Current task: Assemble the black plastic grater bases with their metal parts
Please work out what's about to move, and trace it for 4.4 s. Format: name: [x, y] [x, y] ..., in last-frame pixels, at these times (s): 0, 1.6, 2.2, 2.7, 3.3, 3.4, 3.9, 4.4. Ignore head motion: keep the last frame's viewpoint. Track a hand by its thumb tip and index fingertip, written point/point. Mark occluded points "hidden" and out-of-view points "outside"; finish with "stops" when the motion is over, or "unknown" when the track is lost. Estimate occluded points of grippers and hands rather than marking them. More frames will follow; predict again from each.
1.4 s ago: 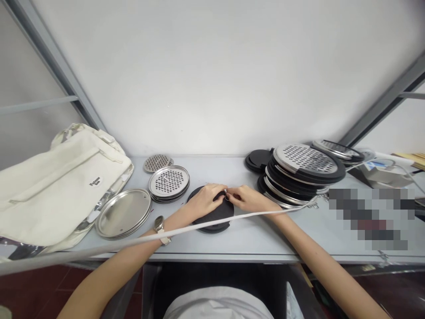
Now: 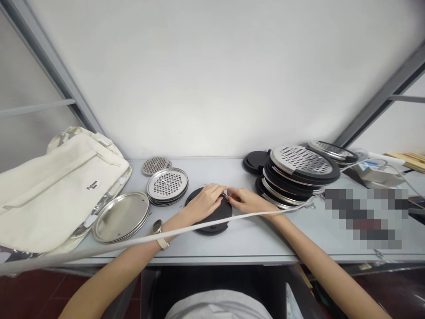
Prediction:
black round grater base: [209, 211] [209, 210] [209, 206] [273, 166] [338, 125] [337, 127] [331, 141] [332, 142]
left hand: [222, 199]/[230, 193] [210, 190]/[221, 185] [206, 185]/[212, 181] [199, 173]/[204, 173] [203, 180]/[209, 179] [203, 181]/[209, 180] [204, 182]/[209, 182] [204, 184]/[210, 183]
right hand: [227, 198]/[230, 202] [277, 228]/[274, 226] [222, 203]/[222, 199] unknown

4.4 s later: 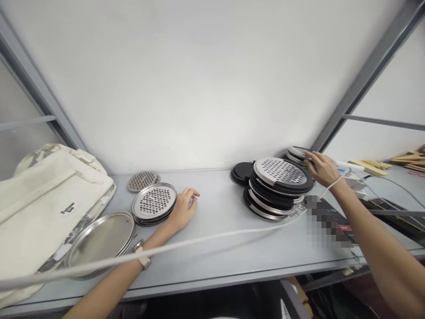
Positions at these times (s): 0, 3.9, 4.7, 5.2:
solid round metal tray: [100, 242] [100, 242] [101, 242] [151, 228]
left hand: [194, 200]/[200, 198] [174, 230]/[179, 227] [123, 249]/[122, 247] [138, 263]/[148, 255]

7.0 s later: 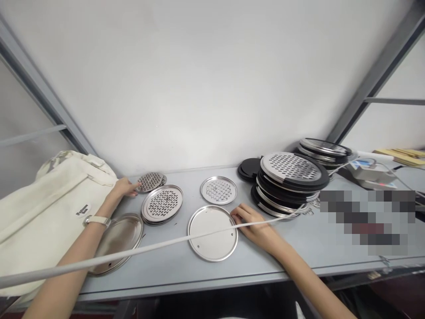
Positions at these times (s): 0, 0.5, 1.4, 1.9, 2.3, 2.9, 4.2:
small perforated grater disc: hidden [152, 177] [193, 196] [222, 240] [214, 232] stops
right hand: [236, 218]/[232, 220] [238, 217]/[234, 219] [234, 228]/[229, 207] [238, 253]/[219, 239] [229, 244]/[212, 235] [218, 255]/[209, 239] [236, 226]/[232, 224]

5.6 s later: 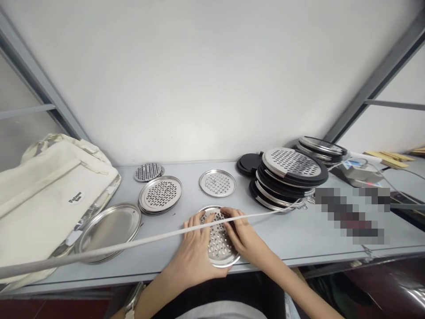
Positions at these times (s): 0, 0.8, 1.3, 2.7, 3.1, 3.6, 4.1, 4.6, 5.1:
right hand: [227, 223]/[221, 210] [227, 228]/[219, 212] [226, 229]/[219, 212] [224, 211]/[221, 210] [224, 211]/[219, 205] [223, 211]/[220, 212] [221, 210]/[219, 215] [221, 216]/[217, 217] [217, 212]/[217, 216]

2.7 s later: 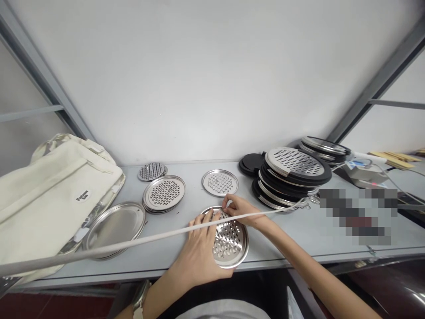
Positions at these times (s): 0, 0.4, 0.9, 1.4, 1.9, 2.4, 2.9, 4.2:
right hand: [227, 210]/[224, 209] [227, 210]/[222, 204] [226, 210]/[223, 211] [224, 209]/[222, 214] [225, 215]/[220, 216] [220, 211]/[220, 215] [227, 220]/[221, 213] [225, 206]/[225, 211]

